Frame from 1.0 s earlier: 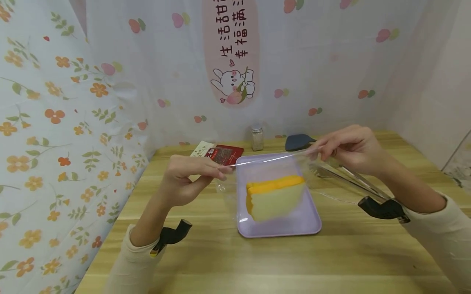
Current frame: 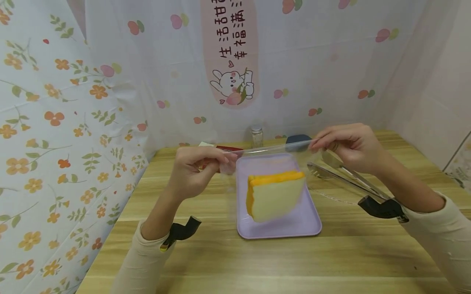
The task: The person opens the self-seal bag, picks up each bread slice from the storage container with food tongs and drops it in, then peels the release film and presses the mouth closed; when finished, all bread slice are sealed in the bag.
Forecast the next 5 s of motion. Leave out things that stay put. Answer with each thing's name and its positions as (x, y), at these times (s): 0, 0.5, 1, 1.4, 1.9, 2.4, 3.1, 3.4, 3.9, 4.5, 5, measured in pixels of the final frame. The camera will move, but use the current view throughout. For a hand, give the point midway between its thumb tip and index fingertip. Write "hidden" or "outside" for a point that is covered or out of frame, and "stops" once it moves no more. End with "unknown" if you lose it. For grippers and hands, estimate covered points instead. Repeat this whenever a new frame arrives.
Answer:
clear self-seal bag with bread slices: (271, 189) (268, 185) (272, 182) (256, 178) (248, 192) (252, 191) (250, 196) (250, 197) (249, 194) (240, 180) (226, 178)
left hand: (225, 162) (220, 160) (228, 157) (222, 140) (230, 148) (235, 151) (225, 159) (219, 160) (207, 160) (202, 160) (182, 168)
right hand: (322, 146) (314, 153) (314, 149) (299, 140) (244, 160) (252, 154) (276, 156) (287, 155) (306, 150) (281, 142) (256, 149)

